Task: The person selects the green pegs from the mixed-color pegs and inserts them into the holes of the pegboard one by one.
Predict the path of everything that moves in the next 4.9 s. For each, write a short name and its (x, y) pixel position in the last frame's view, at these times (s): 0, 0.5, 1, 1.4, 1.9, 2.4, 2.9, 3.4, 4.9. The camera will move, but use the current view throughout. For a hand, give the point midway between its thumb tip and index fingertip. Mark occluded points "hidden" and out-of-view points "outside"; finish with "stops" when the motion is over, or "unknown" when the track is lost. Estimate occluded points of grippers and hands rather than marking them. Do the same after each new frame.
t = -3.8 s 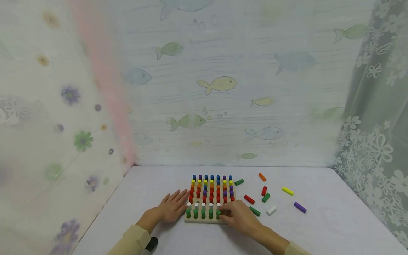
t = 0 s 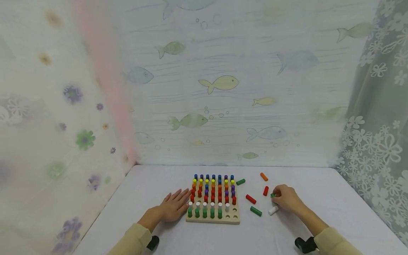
green peg: (273, 196) (275, 196) (276, 199) (272, 200) (263, 205) (252, 207) (242, 209) (235, 210) (228, 213)
right hand: (270, 196) (272, 195) (273, 196) (268, 198) (260, 203) (249, 205) (238, 207) (231, 207) (225, 212)

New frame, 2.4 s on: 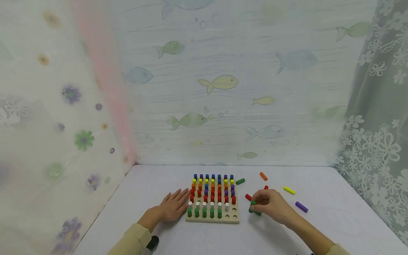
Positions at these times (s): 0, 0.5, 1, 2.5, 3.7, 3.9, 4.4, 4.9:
green peg: (252, 207) (241, 208) (235, 209) (228, 213) stops
right hand: (249, 205) (237, 207) (231, 207) (224, 212) (230, 211) (235, 209) (248, 203) (257, 201)

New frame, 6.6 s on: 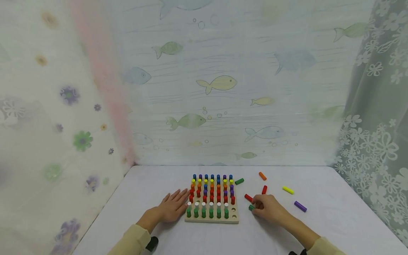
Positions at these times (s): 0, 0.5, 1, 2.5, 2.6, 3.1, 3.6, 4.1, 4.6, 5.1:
green peg: (252, 208) (252, 203) (252, 204) (234, 207) stops
right hand: (249, 209) (249, 205) (247, 204) (231, 205) (230, 205) (230, 209) (229, 211) (230, 209) (239, 197) (244, 188)

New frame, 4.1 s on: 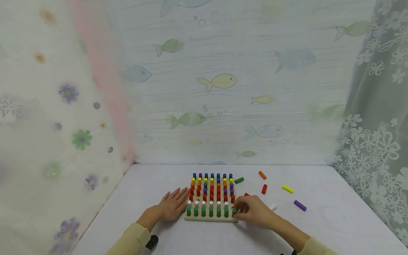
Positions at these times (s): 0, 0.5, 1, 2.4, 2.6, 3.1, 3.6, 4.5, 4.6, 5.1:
green peg: (240, 180) (240, 180) (240, 180) (240, 180) (240, 180) (239, 182) (240, 184) (246, 185) (247, 185) (251, 190)
right hand: (232, 212) (241, 200) (246, 190) (241, 181) (240, 181) (239, 183) (240, 186) (246, 184) (247, 184) (249, 189)

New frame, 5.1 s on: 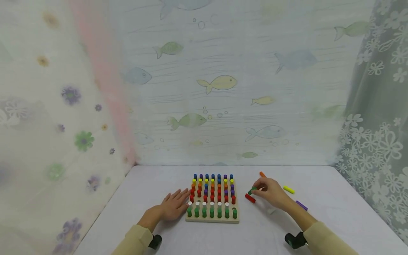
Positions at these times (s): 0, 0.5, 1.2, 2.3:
green peg: (252, 191) (248, 194) (240, 199) hidden
right hand: (250, 190) (246, 193) (237, 197) unknown

